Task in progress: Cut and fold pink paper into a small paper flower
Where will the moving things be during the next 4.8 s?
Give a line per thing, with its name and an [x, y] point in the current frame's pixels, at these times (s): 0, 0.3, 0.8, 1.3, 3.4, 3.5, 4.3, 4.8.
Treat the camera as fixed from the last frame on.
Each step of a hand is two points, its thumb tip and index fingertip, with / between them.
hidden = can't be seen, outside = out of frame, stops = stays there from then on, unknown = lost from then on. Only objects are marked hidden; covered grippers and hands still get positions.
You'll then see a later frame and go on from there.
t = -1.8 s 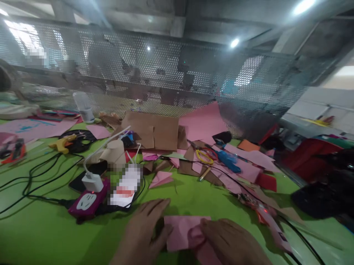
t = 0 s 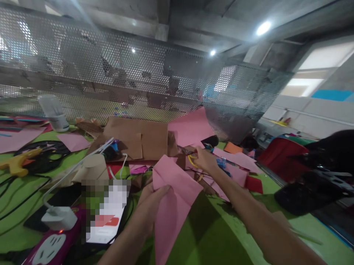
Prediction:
creased pink paper sheet: [173, 197] [173, 199] [170, 200] [177, 201] [182, 244] [187, 250] [193, 254] [185, 245]
yellow and red scissors: [194, 157] [207, 154] [207, 189] [213, 192] [199, 167] stops
blue utility knife: [222, 160] [222, 160] [222, 160] [222, 160] [222, 160] [226, 162] [244, 171] outside
right hand: [191, 155]/[194, 151] [200, 152]/[200, 149] [200, 191]/[199, 178] [199, 192]/[202, 181] [216, 194]/[207, 187] [217, 174]/[214, 169] [248, 179]/[243, 168] outside/[265, 262]

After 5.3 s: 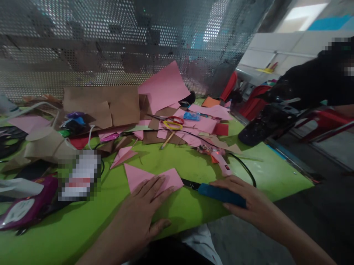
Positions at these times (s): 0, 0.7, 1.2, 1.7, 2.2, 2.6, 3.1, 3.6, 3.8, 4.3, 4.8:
blue utility knife: [217, 193] [209, 194] [208, 197] [209, 200] [206, 202] [200, 202] [196, 201] [191, 199] [193, 201] [186, 200] [186, 199]
right hand: [224, 200]/[210, 185] [216, 199]/[201, 187] [216, 204]/[202, 189] [219, 209]/[204, 191] [213, 209]/[199, 194] [208, 211]/[195, 195] [205, 208]/[192, 193] [202, 208]/[190, 193] [202, 208]/[190, 193] [197, 207]/[184, 192] [195, 206]/[183, 191]

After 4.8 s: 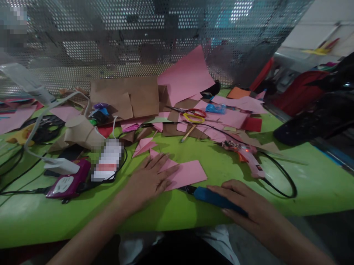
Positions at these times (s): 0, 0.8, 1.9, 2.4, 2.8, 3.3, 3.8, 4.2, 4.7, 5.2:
creased pink paper sheet: [181, 172] [181, 173] [181, 171] [179, 173] [171, 145] [175, 133] [180, 135] [188, 143] [192, 158] [182, 150]
blue utility knife: [213, 198] [207, 201] [202, 205] [209, 123] [198, 108] [203, 112] stops
left hand: [173, 181]/[180, 166] [173, 180]/[180, 166] [171, 180]/[180, 165] [171, 179]/[176, 161] [175, 143]/[171, 145] [163, 135]/[163, 143] [165, 136]/[163, 147] [173, 145]/[168, 156] [173, 172]/[175, 153] [167, 170]/[164, 150]
right hand: [221, 207]/[207, 189] [213, 209]/[199, 192] [210, 215]/[193, 198] [214, 126]/[207, 116] [189, 102]/[189, 99] [200, 85]/[205, 93] [190, 109]/[189, 115] [197, 109]/[201, 117] [200, 123]/[202, 132] [193, 138]/[195, 147]

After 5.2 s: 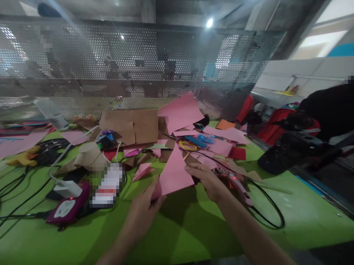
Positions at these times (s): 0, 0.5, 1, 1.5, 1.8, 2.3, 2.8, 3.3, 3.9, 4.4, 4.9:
creased pink paper sheet: [175, 175] [177, 182] [171, 193] [166, 207] [166, 206] [165, 201] stops
left hand: [162, 194]/[159, 175] [158, 188]/[162, 188] [151, 205]/[143, 180] [146, 228]/[158, 221] [139, 247]/[163, 220] [148, 207]/[151, 212] [147, 202]/[149, 190] [143, 204]/[147, 196] [144, 205]/[148, 198] [141, 210]/[147, 202] [141, 211]/[147, 202]
right hand: [183, 165]/[186, 173] [184, 165]/[185, 173] [190, 189]/[185, 182] [199, 212]/[182, 211] [202, 208]/[186, 206] [185, 197]/[188, 203] [186, 199]/[176, 197] [186, 198]/[176, 194] [185, 197]/[175, 193] [186, 195]/[176, 194] [186, 194]/[176, 192]

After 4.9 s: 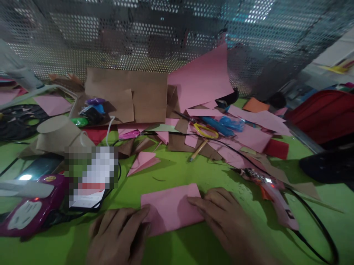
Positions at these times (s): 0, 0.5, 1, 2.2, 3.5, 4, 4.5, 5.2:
creased pink paper sheet: [171, 208] [171, 205] [172, 204] [173, 204] [165, 212] [167, 216] [172, 218] [186, 236]
left hand: [138, 221]/[148, 209] [141, 229]/[168, 215] [146, 233]/[171, 214] outside/[171, 226] [141, 232]/[153, 197] [158, 217]/[154, 232] [139, 223]/[133, 191] [149, 263]/[173, 242]
right hand: [204, 206]/[189, 199] [204, 206]/[188, 195] [202, 202]/[188, 192] [201, 251]/[182, 225] [181, 212]/[166, 195] [175, 212]/[179, 216] [207, 219]/[185, 222] [212, 232]/[198, 227]

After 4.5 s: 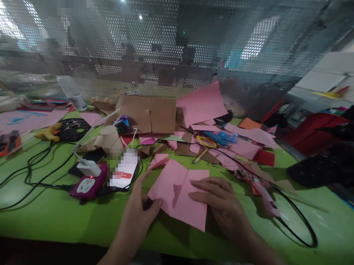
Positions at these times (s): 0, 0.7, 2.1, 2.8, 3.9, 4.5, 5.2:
creased pink paper sheet: [181, 194] [191, 213] [188, 192] [187, 193] [186, 191] [187, 193] [187, 195]
left hand: [159, 197]/[154, 177] [164, 229]/[182, 214] [167, 192]/[168, 190] [166, 193]/[168, 191] [181, 225]/[188, 208] [165, 231]/[178, 206] [160, 229]/[172, 206]
right hand: [205, 194]/[190, 195] [211, 213]/[200, 208] [208, 196]/[199, 193] [208, 195]/[199, 191] [205, 204]/[197, 191] [215, 237]/[201, 208] [213, 203]/[206, 186]

